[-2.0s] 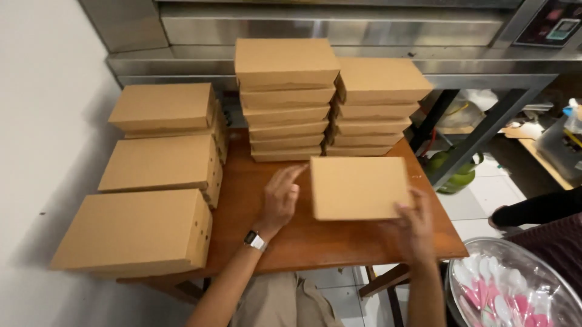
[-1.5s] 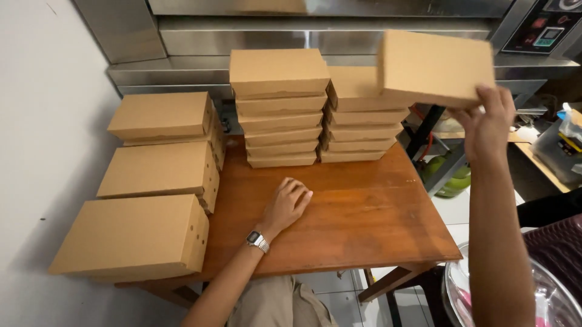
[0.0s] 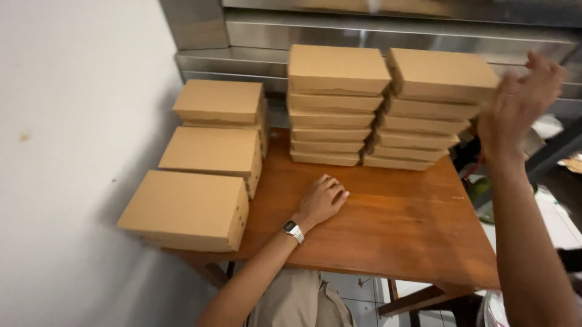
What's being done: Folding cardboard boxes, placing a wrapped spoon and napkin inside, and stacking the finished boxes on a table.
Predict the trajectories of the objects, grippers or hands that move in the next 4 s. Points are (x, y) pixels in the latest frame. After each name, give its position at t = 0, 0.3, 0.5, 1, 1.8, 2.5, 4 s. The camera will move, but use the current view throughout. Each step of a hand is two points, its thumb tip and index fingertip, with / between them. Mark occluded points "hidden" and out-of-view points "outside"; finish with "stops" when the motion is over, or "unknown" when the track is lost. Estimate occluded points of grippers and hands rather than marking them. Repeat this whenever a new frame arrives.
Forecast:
brown cardboard box: (220, 101) (220, 101) (220, 101) (226, 100) (191, 86) (366, 199) (366, 192)
left hand: (347, 194)/(343, 193) (343, 194)/(340, 193) (348, 201)/(344, 200) (193, 107)/(215, 80) (171, 116)/(157, 91) (354, 200)/(326, 143) (321, 185)/(329, 140)
right hand: (506, 79)/(515, 73) (359, 180)/(370, 184) (355, 177)/(369, 194) (367, 168)/(379, 190) (369, 170)/(382, 187) (375, 192)/(365, 167) (411, 182)/(388, 170)

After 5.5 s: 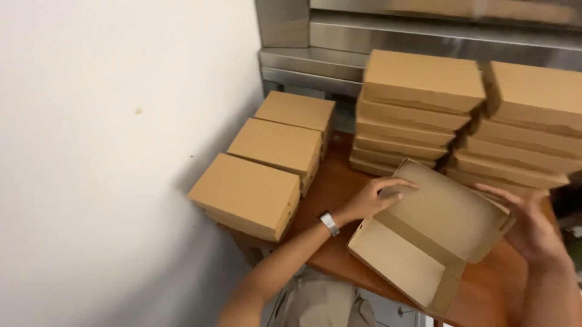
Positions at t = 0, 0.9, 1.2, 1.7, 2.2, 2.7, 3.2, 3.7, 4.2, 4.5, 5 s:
brown cardboard box: (429, 234) (411, 220) (405, 216) (410, 212) (406, 212) (409, 218) (408, 218) (406, 213) (404, 213) (407, 215) (415, 226)
wrapped white spoon with pink napkin: hidden hidden hidden hidden outside outside (414, 223) (394, 232) (397, 242) (405, 249) (405, 249)
left hand: (401, 198)/(416, 188) (383, 194)/(395, 166) (382, 196)/(394, 168) (392, 194)/(401, 170) (385, 194)/(395, 168) (382, 190)/(393, 168) (374, 182)/(390, 164) (372, 176)/(388, 159) (376, 179)/(388, 160) (380, 182)/(385, 161) (376, 194)/(363, 165)
right hand: (530, 196)/(477, 188) (543, 251)/(525, 238) outside outside outside outside (411, 228)/(408, 218) (390, 235)/(391, 217) (395, 237)/(391, 220) (463, 228)/(463, 231) (475, 231)/(482, 224)

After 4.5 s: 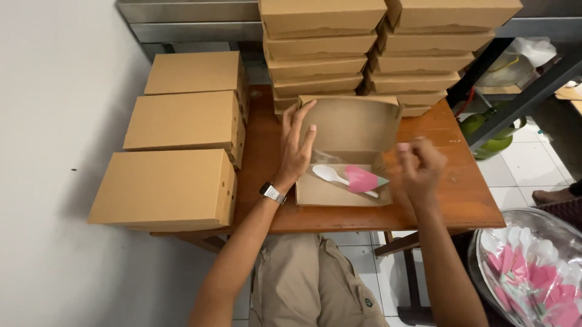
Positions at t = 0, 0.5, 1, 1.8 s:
brown cardboard box: (346, 152) (355, 160) (349, 160) (346, 176)
left hand: (313, 127)/(312, 103) (313, 141)/(291, 114) (304, 151)/(295, 145) (295, 165)/(294, 157)
right hand: (396, 146)/(396, 150) (405, 146)/(408, 138) (395, 149)/(398, 142) (397, 168)/(396, 145)

